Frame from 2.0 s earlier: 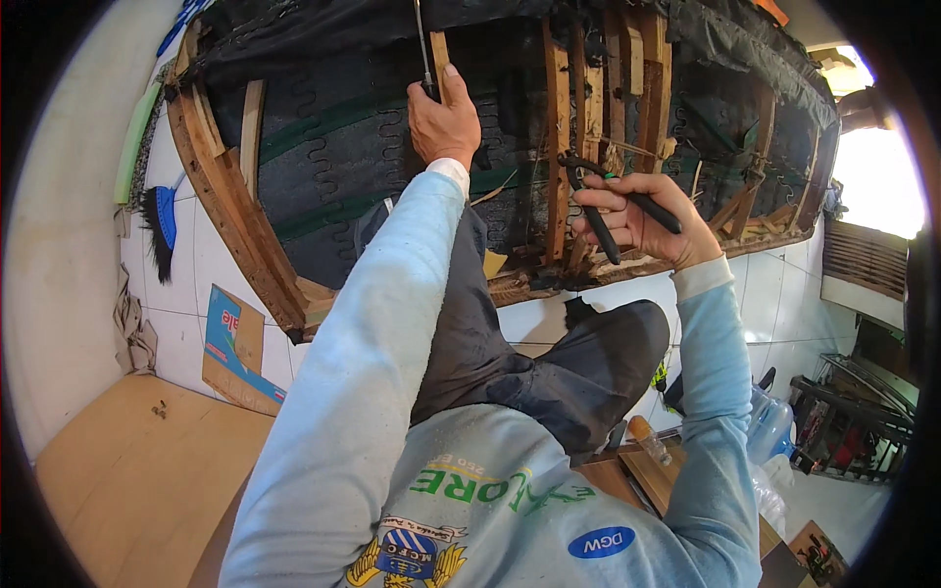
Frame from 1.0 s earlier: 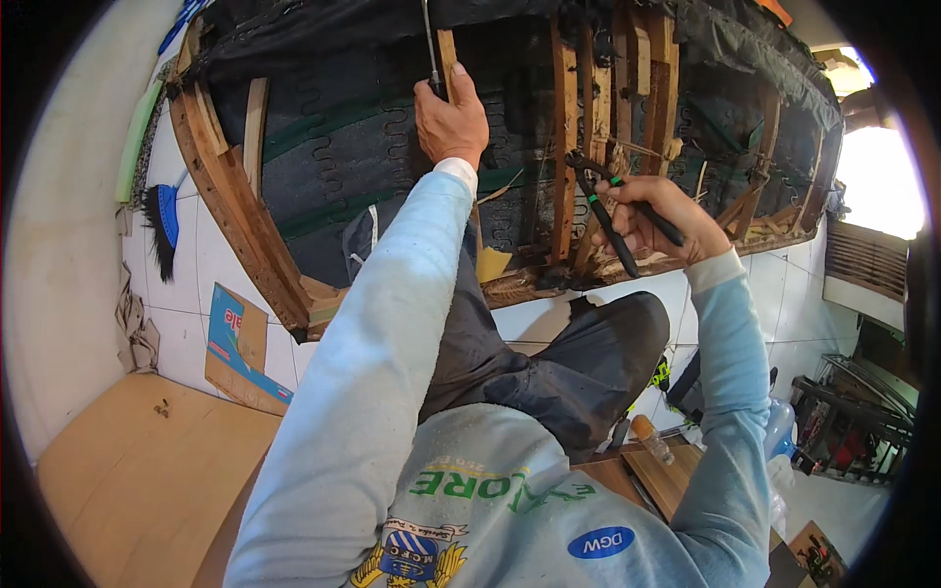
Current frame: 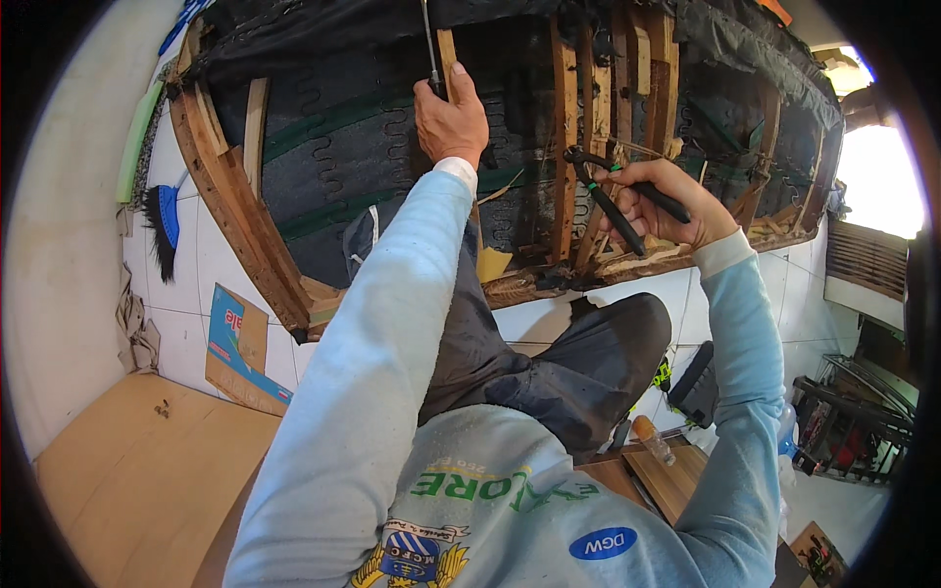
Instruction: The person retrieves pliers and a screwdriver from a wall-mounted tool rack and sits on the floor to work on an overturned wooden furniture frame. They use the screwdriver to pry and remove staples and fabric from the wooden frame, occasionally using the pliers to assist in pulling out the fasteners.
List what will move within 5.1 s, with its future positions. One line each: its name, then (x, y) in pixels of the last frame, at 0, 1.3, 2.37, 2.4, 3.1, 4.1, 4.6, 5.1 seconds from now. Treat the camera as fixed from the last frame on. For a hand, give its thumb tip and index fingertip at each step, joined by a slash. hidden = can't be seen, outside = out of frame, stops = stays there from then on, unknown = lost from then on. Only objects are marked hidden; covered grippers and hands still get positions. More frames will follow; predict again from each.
black pincer pliers with green bands: (609, 182) (589, 203) (602, 189) (601, 192) (579, 165) (598, 145) (577, 189) (601, 111)
right hand: (621, 171)/(600, 177) (598, 231)/(586, 217) (608, 186)/(605, 196) (600, 196)/(599, 203) (595, 173)/(576, 170) (611, 137)/(600, 150) (584, 205)/(575, 200) (629, 107)/(605, 109)

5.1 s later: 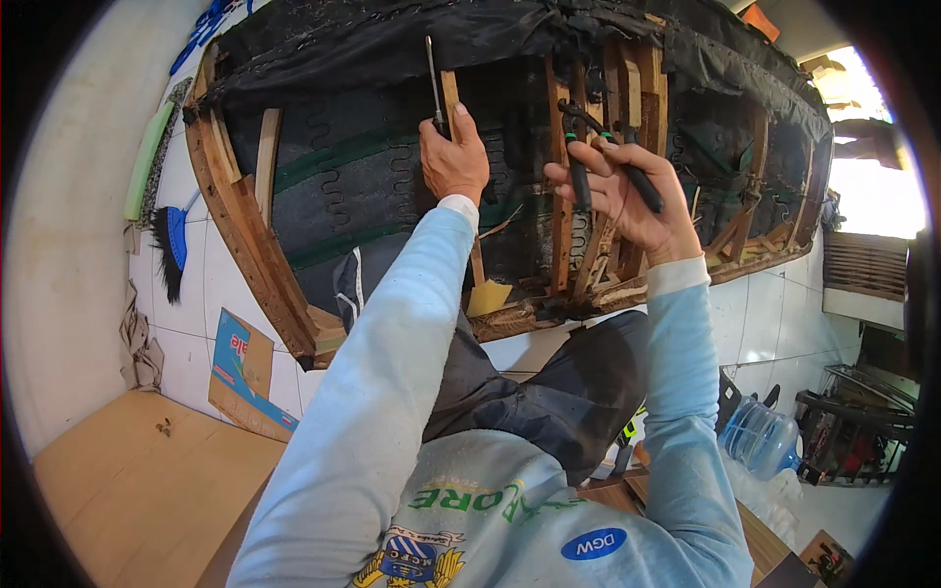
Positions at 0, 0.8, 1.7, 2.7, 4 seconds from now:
black pincer pliers with green bands: (593, 147) (595, 139) (577, 151) (589, 165) (576, 224)
right hand: (619, 142)/(596, 145) (612, 124)/(610, 143) (597, 156)/(580, 158) (596, 158)/(596, 178) (564, 241)/(567, 226)

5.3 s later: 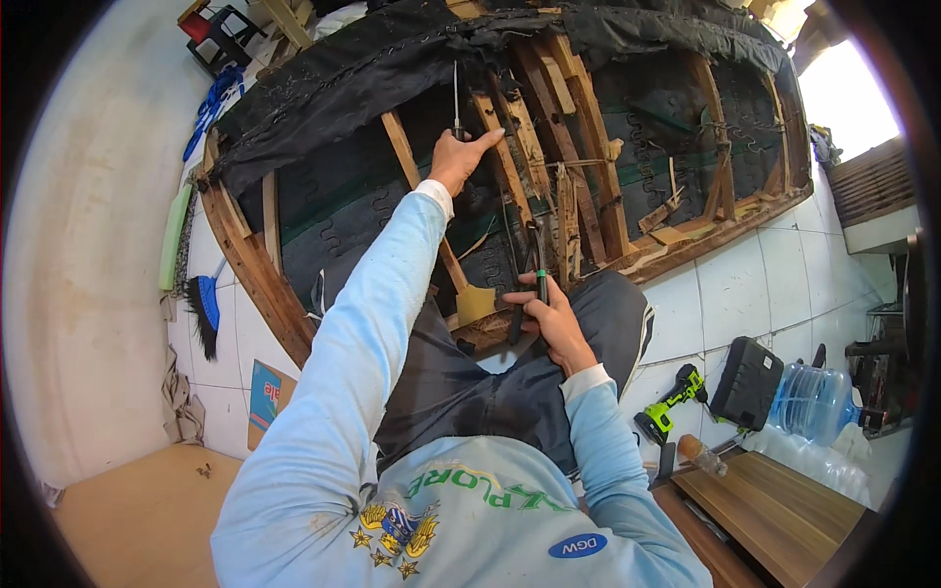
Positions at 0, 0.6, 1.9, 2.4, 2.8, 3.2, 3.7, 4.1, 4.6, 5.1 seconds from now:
black pincer pliers with green bands: (532, 276) (541, 269) (562, 264) (562, 264) (560, 263) (577, 267) (566, 261) stops
black-handled screwdriver: (457, 121) (467, 153) (439, 164) (432, 160) (429, 150) (498, 116) (433, 160) (430, 163) (432, 156) (439, 164)
left hand: (500, 133)/(468, 141) (469, 161)/(463, 166) (434, 179)/(433, 158) (424, 171)/(415, 163) (419, 161)/(411, 151) (478, 132)/(474, 121) (425, 174)/(418, 161) (426, 174)/(419, 174) (425, 160)/(421, 174) (437, 175)/(427, 164)
right hand: (527, 306)/(520, 280) (539, 299)/(532, 273) (555, 278)/(554, 260) (554, 278)/(553, 262) (552, 279)/(553, 260) (564, 280)/(566, 261) (556, 277)/(557, 259) stops

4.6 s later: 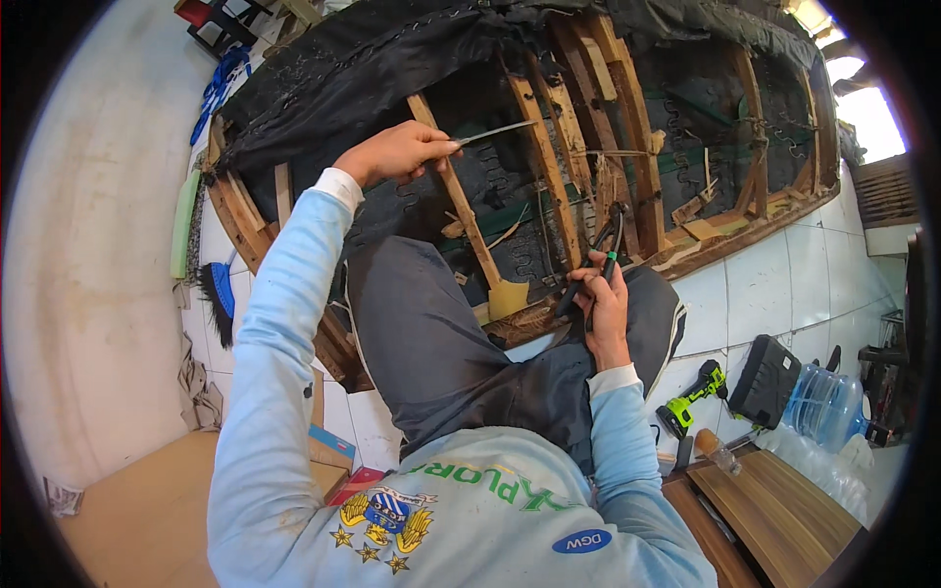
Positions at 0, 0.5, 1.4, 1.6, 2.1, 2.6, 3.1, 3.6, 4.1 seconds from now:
black pincer pliers with green bands: (600, 257) (603, 258) (601, 256) (601, 254) (579, 252) (566, 166) (588, 145) (588, 122) (594, 127)
black-handled screwdriver: (463, 141) (471, 150) (471, 145) (478, 83) (456, 122) (447, 76) (462, 80) stops
left hand: (456, 146)/(451, 161) (469, 162)/(457, 150) (473, 130)/(469, 165) (471, 77)/(480, 111) (465, 134)/(446, 135) (456, 92)/(454, 91) (467, 93)/(463, 92) stops
right hand: (590, 273)/(589, 253) (593, 275)/(594, 255) (591, 273)/(591, 253) (589, 273)/(589, 253) (573, 278)/(570, 249) (589, 167)/(555, 162) (596, 140)/(587, 150) (594, 115)/(595, 132) (603, 153)/(624, 142)

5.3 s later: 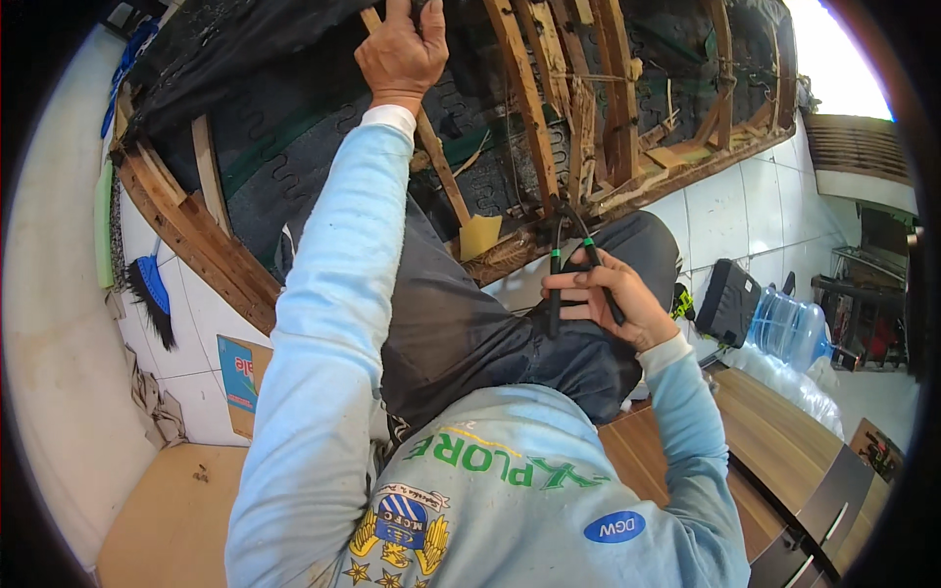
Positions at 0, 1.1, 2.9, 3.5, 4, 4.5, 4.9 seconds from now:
black pincer pliers with green bands: (573, 254) (591, 228) (531, 229) (536, 217) (591, 184) (556, 246) (591, 197)
black-handled screwdriver: (421, 7) hidden (425, 25) stops
right hand: (586, 274)/(574, 256) (598, 212)/(597, 228) (528, 237)/(535, 232) (541, 213)/(538, 223) (581, 223)/(588, 208) (567, 261)/(560, 246) (592, 225)/(585, 207)

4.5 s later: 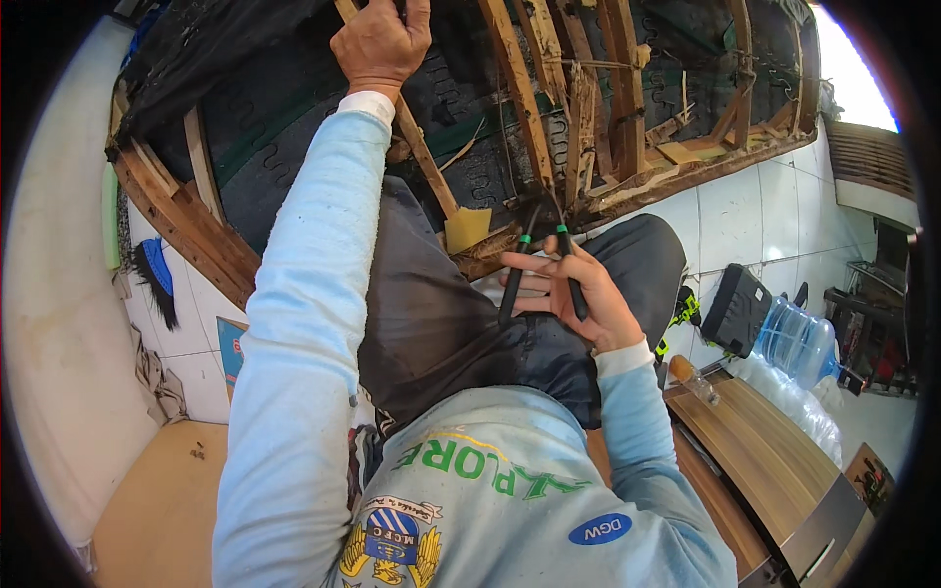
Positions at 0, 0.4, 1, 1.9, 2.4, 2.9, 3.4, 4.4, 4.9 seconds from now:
black pincer pliers with green bands: (544, 244) (582, 193) (537, 194) (538, 197) (572, 185) (574, 205) (571, 212) (554, 227) (566, 193)
black-handled screwdriver: (401, 6) (404, 12) (404, 3) (405, 1) (405, 1) outside outside outside outside
right hand: (554, 261)/(549, 244) (581, 224)/(575, 203) (567, 212)/(553, 196) (566, 218)/(553, 202) (596, 183)/(579, 186) (583, 217)/(578, 211) (570, 231)/(573, 228) (545, 248)/(556, 247) (588, 206)/(571, 197)

